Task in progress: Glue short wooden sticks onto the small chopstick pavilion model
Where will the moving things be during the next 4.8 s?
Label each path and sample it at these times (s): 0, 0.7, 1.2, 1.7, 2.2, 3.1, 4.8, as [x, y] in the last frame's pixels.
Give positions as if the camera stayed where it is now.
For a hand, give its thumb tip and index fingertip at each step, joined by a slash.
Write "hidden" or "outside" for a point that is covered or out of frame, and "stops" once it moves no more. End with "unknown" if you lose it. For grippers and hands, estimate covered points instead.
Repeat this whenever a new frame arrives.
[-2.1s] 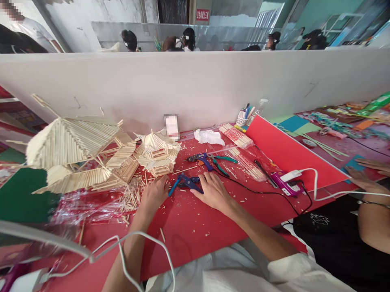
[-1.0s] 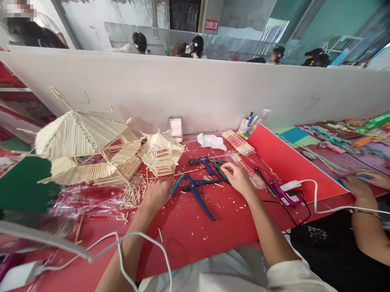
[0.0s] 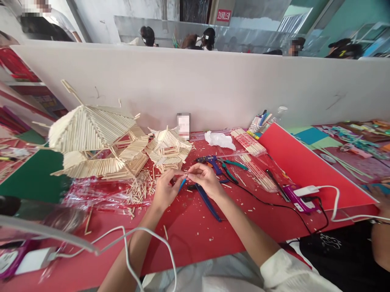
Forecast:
blue hot glue gun: [210, 161] [210, 161] [210, 161] [210, 161] [210, 161] [215, 151] [220, 158]
left hand: [185, 176]/[185, 176] [184, 178]/[186, 176] [182, 177]/[185, 176] [180, 177]/[181, 177] [176, 176]/[178, 174] [179, 171]/[179, 171] [114, 209]/[129, 215]
right hand: [186, 175]/[190, 173] [186, 173]/[189, 172] [186, 172]/[188, 172] [185, 171]/[186, 172] [192, 166]/[190, 167] [217, 157]/[218, 160] [216, 166]/[216, 170]

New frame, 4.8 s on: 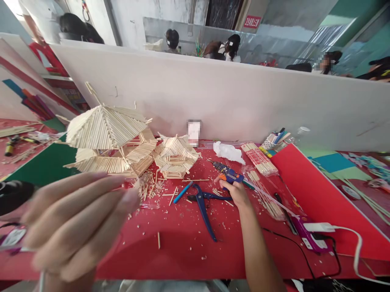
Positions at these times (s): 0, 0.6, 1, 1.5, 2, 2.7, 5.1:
blue hot glue gun: [227, 173] [226, 171] [223, 174] [212, 166] stops
left hand: [113, 221]/[125, 231] [197, 188]/[198, 189] [181, 177]/[182, 179] [183, 177]/[183, 180] stops
right hand: [221, 180]/[220, 185] [217, 176]/[216, 176] [215, 178]/[213, 183] [203, 173]/[215, 176] [203, 171]/[213, 176] [203, 171]/[215, 176] [213, 177]/[215, 178]

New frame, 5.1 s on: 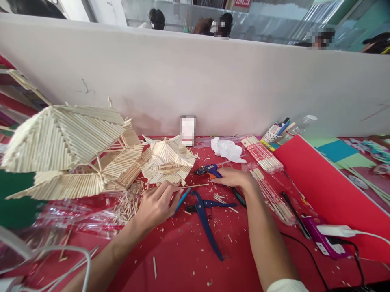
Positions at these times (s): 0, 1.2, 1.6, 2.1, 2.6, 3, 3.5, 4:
left hand: [178, 189]/[178, 192] [181, 188]/[178, 188] [179, 187]/[178, 186] [180, 186]/[179, 185] [180, 186]/[179, 185] [164, 188]/[167, 187] [148, 185]/[157, 180] [163, 195]/[167, 186]
right hand: [212, 181]/[214, 181] [206, 176]/[209, 177] [188, 184]/[184, 186] [187, 184]/[184, 187] [187, 184]/[184, 187] [191, 175]/[186, 173] [181, 179]/[183, 182] [176, 187]/[180, 186]

